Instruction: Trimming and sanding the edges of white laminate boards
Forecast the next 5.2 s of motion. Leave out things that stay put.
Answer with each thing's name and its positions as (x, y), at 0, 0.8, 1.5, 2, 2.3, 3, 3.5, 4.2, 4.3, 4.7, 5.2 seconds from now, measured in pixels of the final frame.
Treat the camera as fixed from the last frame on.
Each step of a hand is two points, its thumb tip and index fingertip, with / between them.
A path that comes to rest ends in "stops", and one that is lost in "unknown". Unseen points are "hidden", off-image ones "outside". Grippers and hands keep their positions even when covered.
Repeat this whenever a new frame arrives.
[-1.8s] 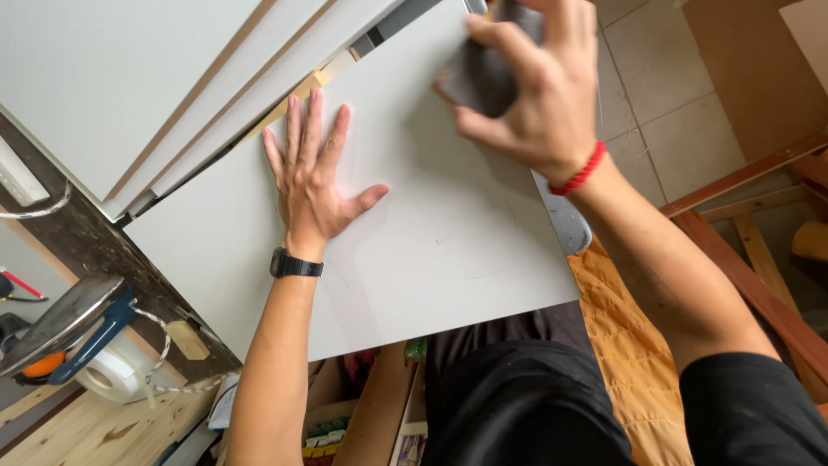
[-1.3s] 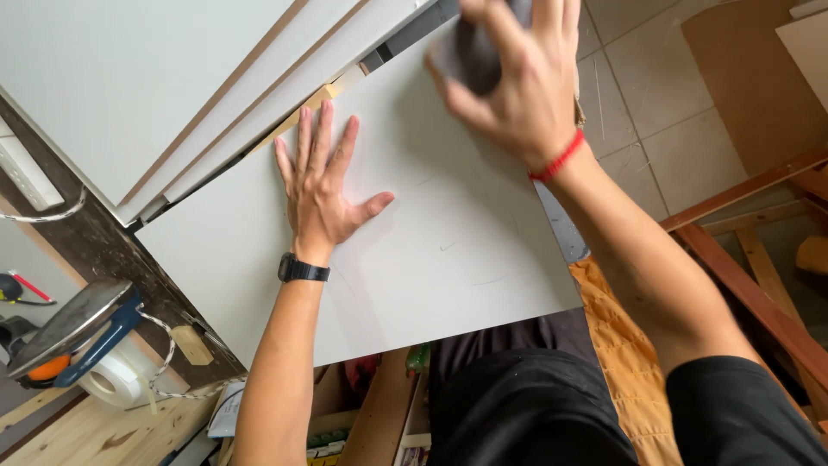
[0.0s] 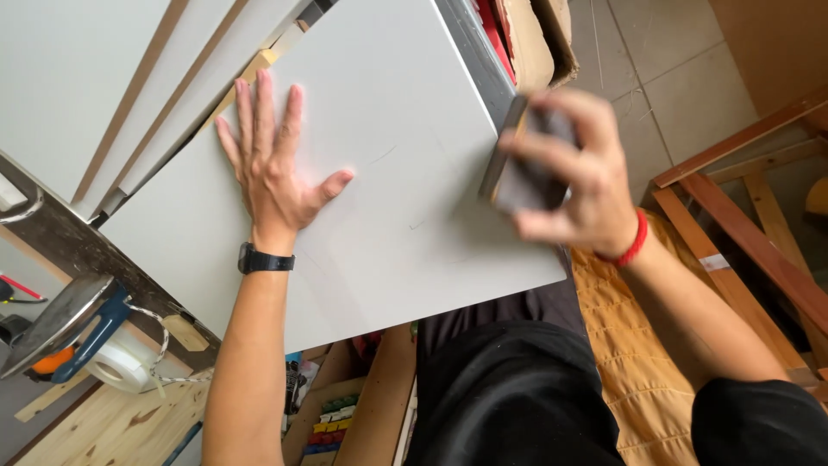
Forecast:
wooden sanding block with grey sandpaper: (528, 158) (591, 210) (579, 277) (557, 274) (562, 242) (503, 94) (698, 204) (520, 231) (472, 283) (497, 180) (457, 212)
left hand: (352, 174)/(293, 86) (354, 173)/(290, 81) (353, 172)/(288, 79) (355, 173)/(289, 83) (357, 177)/(298, 86) (345, 177)/(296, 81) (552, 121)/(503, 21) (330, 210)/(261, 157) (321, 202)/(252, 149) stops
right hand: (498, 221)/(493, 143) (553, 282)/(552, 210) (557, 328)/(555, 263) (543, 328)/(539, 260) (535, 278)/(540, 225) (484, 144)/(484, 85) (681, 224)/(717, 165) (471, 275)/(476, 251) (465, 277)/(463, 260) (462, 232)/(471, 205) (429, 237)/(423, 213)

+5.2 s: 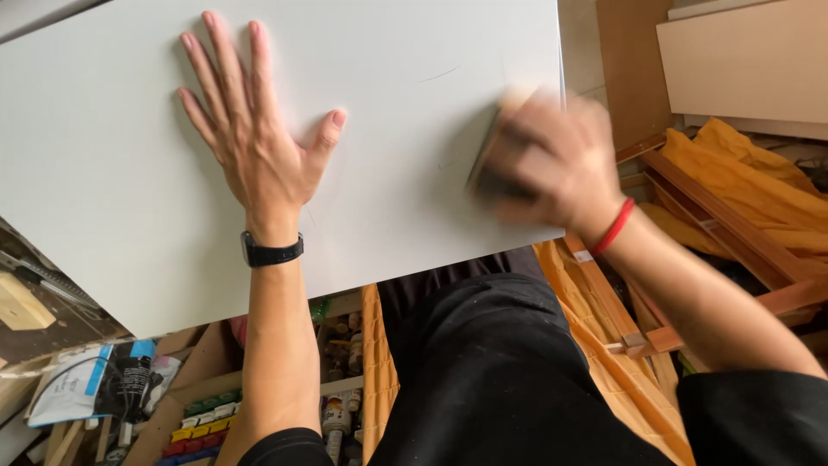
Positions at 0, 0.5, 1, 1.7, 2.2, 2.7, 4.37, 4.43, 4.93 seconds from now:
wooden sanding block with grey sandpaper: (511, 153) (463, 84) (665, 238) (604, 242) (608, 121) (603, 12) (569, 32) (584, 14) outside
left hand: (344, 114)/(247, 25) (338, 112)/(242, 23) (562, 114)/(550, 37) (386, 101)/outside (385, 105)/outside stops
right hand: (465, 179)/(476, 148) (468, 88)/(478, 39) (661, 243)/(677, 218) (585, 274)/(590, 223) (577, 170)/(577, 124) (580, 77)/(575, 26) (547, 103)/(533, 13) (555, 35)/outside outside

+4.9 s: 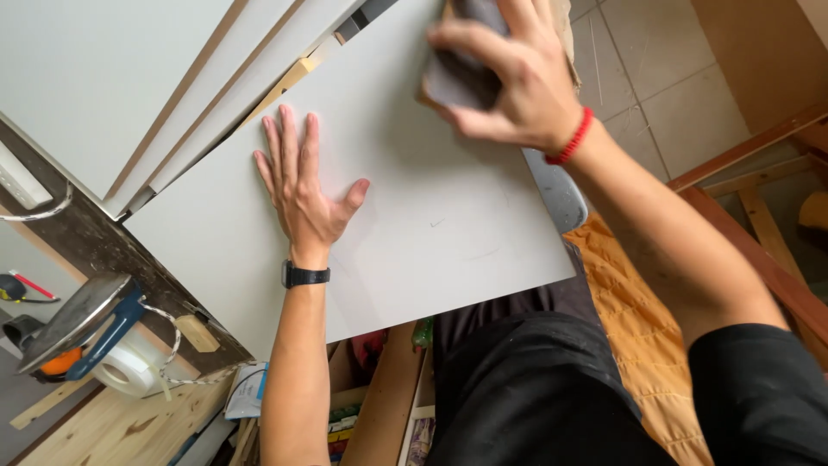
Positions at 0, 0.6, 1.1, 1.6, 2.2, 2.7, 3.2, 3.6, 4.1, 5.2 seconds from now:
wooden sanding block with grey sandpaper: (463, 58) (502, 91) (608, 273) (677, 328) (673, 300) (646, 272) (598, 295) (591, 326) (605, 285) (736, 255)
left hand: (369, 184)/(308, 118) (370, 184)/(310, 117) (372, 162)/(304, 103) (547, 134)/(521, 85) (589, 320)/(585, 308) (502, 247)/(482, 157) (504, 245)/(485, 157) (504, 247)/(486, 158) (505, 246)/(485, 158) outside
right hand: (450, 88)/(455, 26) (481, 124)/(479, 64) (585, 311)/(577, 257) (656, 337)/(678, 303) (662, 314)/(671, 268) (655, 266)/(615, 235) (590, 326)/(618, 277) (585, 344)/(609, 295) (604, 319)/(623, 269) (737, 266)/(749, 218)

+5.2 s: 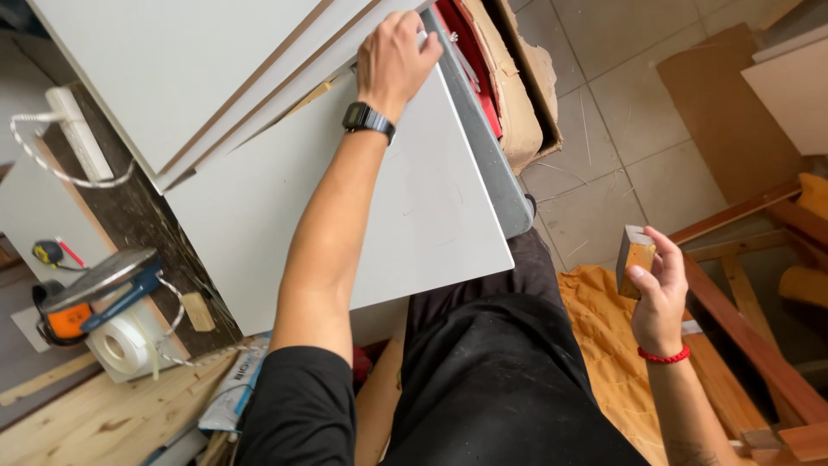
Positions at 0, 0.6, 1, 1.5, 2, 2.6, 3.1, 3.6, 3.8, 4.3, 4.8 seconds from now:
wooden sanding block with grey sandpaper: (635, 261) (606, 184) (486, 193) (483, 12) (462, 2) (580, 40) (705, 254) (650, 150) (465, 171) (282, 320) (252, 331)
left hand: (428, 32)/(419, 48) (541, 232)/(536, 213) (537, 273)/(541, 266) (334, 230)/(291, 185) (341, 226)/(296, 184) (373, 174)/(317, 140) (472, 11)/(464, 36) (558, 266)/(559, 255) (492, 338)/(491, 327) (264, 353)/(275, 342) (236, 355)/(238, 345)
right hand: (634, 268)/(646, 232) (594, 210)/(595, 162) (458, 232)/(451, 179) (455, 6)/(455, 7) (433, 3)/outside (580, 28)/(562, 10) (731, 247)/(721, 235) (647, 162)/(640, 147) (448, 208)/(427, 190) (263, 386)/(233, 342) (308, 280)/(293, 244)

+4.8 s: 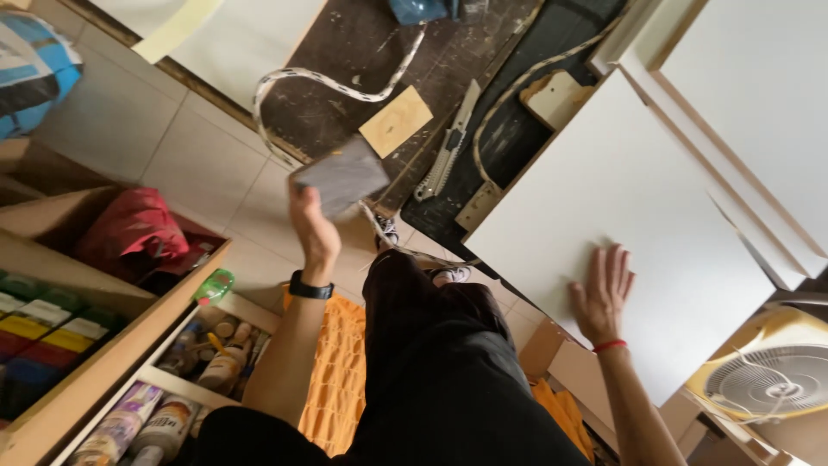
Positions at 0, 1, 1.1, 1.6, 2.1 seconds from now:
wooden sanding block with grey sandpaper: (340, 179) (387, 125) stops
left hand: (314, 190)/(311, 174) (414, 322)/(408, 324) (411, 323)/(401, 313) (576, 344)/(589, 313) (591, 286)/(602, 247)
right hand: (569, 281)/(595, 246) (531, 406)/(452, 332) (484, 441)/(454, 404) (609, 296)/(652, 276) (727, 320)/(759, 319)

